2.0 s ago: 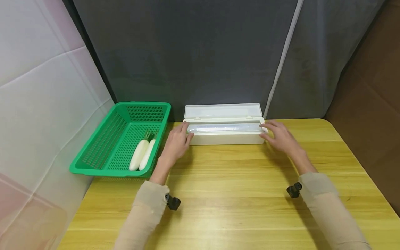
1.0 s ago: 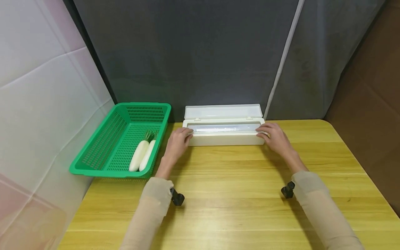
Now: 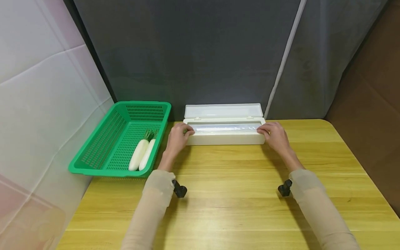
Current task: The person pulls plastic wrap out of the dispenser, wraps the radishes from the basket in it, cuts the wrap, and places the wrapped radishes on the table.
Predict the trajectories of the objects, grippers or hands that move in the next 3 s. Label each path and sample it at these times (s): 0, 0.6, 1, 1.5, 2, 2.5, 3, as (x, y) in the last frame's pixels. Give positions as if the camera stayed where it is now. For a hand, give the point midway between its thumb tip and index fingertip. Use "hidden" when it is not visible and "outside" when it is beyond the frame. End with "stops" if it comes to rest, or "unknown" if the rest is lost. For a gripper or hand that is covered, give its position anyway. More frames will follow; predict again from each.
clear plastic wrap sheet: (225, 129) (225, 128) (225, 127) (225, 126) (225, 125) (225, 123) (225, 120)
left hand: (185, 131) (184, 128) (185, 127) (185, 126) (184, 123) (183, 118) (182, 112)
right hand: (249, 130) (249, 127) (250, 125) (251, 122) (251, 119) (254, 116) (257, 111)

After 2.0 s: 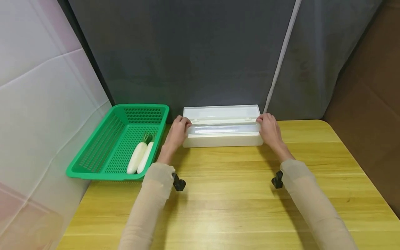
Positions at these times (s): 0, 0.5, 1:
left hand: (182, 125) (181, 120) (180, 114)
right hand: (249, 120) (252, 117) (255, 112)

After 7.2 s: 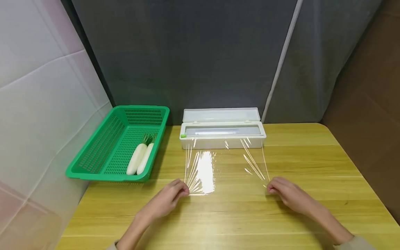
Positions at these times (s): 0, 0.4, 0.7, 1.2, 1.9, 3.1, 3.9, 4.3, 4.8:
left hand: (180, 192) (181, 193) (181, 192) (181, 190) (179, 183) (154, 144) (133, 140) (130, 140) (131, 143)
right hand: (258, 190) (256, 192) (255, 189) (251, 185) stops

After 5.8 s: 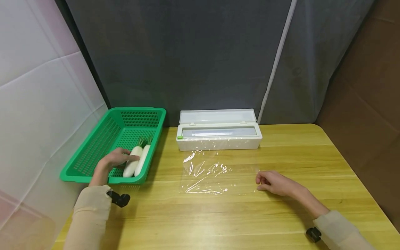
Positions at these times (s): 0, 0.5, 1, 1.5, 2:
white radish with green top: (133, 160) (132, 154) (133, 148) (136, 138) (147, 133)
left hand: (129, 156) (125, 148) (125, 141) (131, 131) (141, 125)

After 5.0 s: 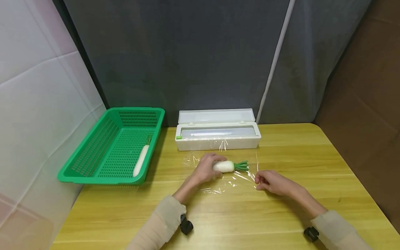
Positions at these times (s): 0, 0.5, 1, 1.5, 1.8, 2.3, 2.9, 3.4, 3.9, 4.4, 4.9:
left hand: (215, 167) (215, 171) (215, 171) (210, 170) (201, 167) (185, 171) (178, 189) (175, 191) (174, 185) (174, 174) (174, 166)
right hand: (247, 185) (248, 185) (248, 185) (247, 186) (248, 187) (249, 190) (251, 193) (251, 191) (252, 183) (253, 173) (253, 165)

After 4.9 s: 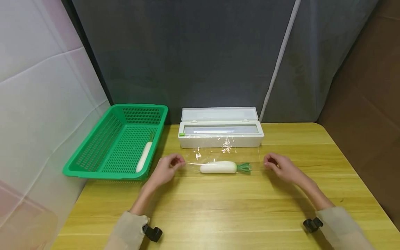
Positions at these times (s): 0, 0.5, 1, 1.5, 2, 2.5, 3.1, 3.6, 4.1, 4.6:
left hand: (176, 163) (177, 158) (178, 157) (179, 158) (179, 162) (179, 163) (176, 160) (172, 149) (169, 143) (171, 136)
right hand: (255, 164) (252, 160) (251, 159) (250, 161) (249, 167) (249, 166) (250, 163) (251, 156) (254, 141) (241, 137)

